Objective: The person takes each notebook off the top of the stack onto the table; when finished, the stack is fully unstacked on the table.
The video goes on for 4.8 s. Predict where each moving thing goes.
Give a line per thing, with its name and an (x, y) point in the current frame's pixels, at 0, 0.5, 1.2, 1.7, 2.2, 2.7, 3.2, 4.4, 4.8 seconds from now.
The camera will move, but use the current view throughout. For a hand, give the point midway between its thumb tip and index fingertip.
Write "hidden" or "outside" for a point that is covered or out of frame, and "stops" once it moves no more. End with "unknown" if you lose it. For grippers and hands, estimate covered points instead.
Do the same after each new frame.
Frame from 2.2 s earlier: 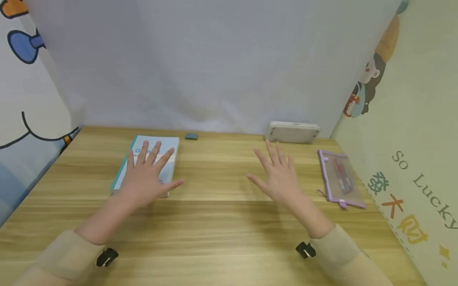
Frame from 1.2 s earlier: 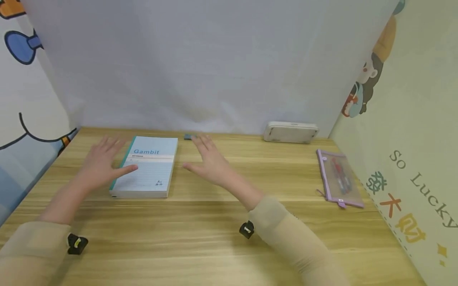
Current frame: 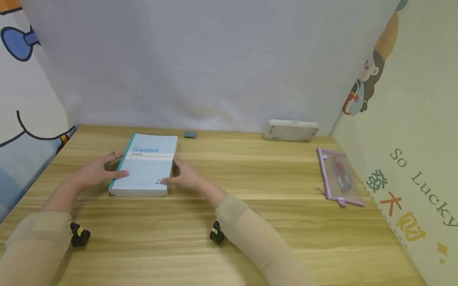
light blue Gambit notebook: (145, 161) (146, 158) (164, 146) (186, 150) (202, 162) (203, 167) stops
left hand: (130, 161) (131, 154) (148, 148) (168, 151) (184, 162) (186, 169) (186, 173) (144, 158) (133, 161)
right hand: (165, 166) (168, 163) (187, 150) (208, 153) (220, 165) (221, 170) (220, 172) (183, 163) (173, 164)

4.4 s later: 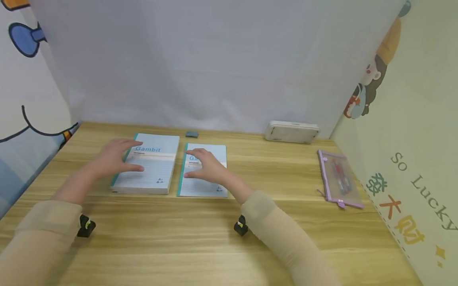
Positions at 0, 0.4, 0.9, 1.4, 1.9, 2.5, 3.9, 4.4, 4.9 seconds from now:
light blue Gambit notebook: (147, 161) (147, 161) (150, 160) (149, 159) (153, 154) (173, 142) (249, 150) (256, 164) (254, 168)
left hand: (146, 156) (135, 159) (134, 159) (135, 156) (135, 147) (152, 138) (227, 151) (234, 164) (233, 168)
right hand: (185, 162) (174, 163) (167, 167) (169, 167) (173, 163) (194, 152) (262, 156) (267, 168) (266, 173)

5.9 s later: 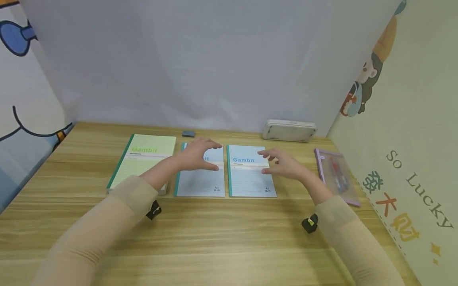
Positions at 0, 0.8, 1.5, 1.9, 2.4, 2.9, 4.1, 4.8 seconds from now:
light green Gambit notebook: (144, 161) (144, 161) (144, 161) (144, 161) (144, 161) (144, 162) (148, 155) (169, 144)
left hand: (218, 156) (164, 145) (128, 147) (122, 151) (127, 159) unknown
right hand: (255, 161) (213, 147) (184, 152) (170, 160) (164, 170) (165, 171) (171, 165) (192, 151)

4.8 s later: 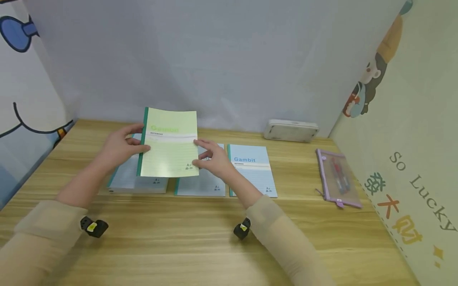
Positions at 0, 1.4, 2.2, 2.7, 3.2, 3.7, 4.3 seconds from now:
light green Gambit notebook: (170, 143) (243, 134) (285, 155) (296, 160) (297, 167) (295, 170) (294, 172)
left hand: (150, 135) (220, 133) (257, 155) (266, 161) (269, 170) stops
right hand: (192, 150) (261, 144) (299, 157) (306, 160) (307, 168) (304, 172) (304, 174)

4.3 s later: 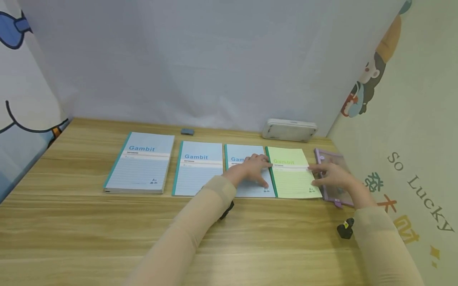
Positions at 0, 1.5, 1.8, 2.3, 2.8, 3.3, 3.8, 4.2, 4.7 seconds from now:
left hand: (266, 173) (218, 145) (190, 138) (147, 135) (126, 143) (122, 152) (127, 157) (128, 155) (129, 146)
right hand: (302, 173) (261, 147) (238, 145) (200, 145) (175, 150) (162, 162) unknown

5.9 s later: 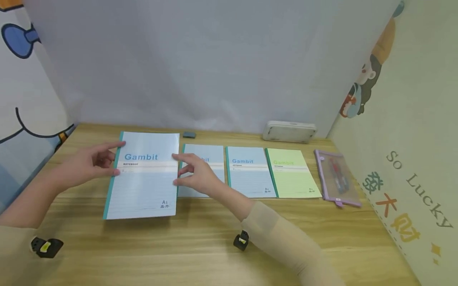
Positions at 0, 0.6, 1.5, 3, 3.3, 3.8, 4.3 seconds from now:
light blue Gambit notebook: (145, 173) (147, 213) (127, 241) (124, 236) stops
left hand: (128, 156) (137, 191) (119, 216) (130, 159) (132, 154) (134, 153) (135, 157)
right hand: (173, 167) (177, 193) (157, 218) (168, 171) (168, 165) (166, 164) (165, 168)

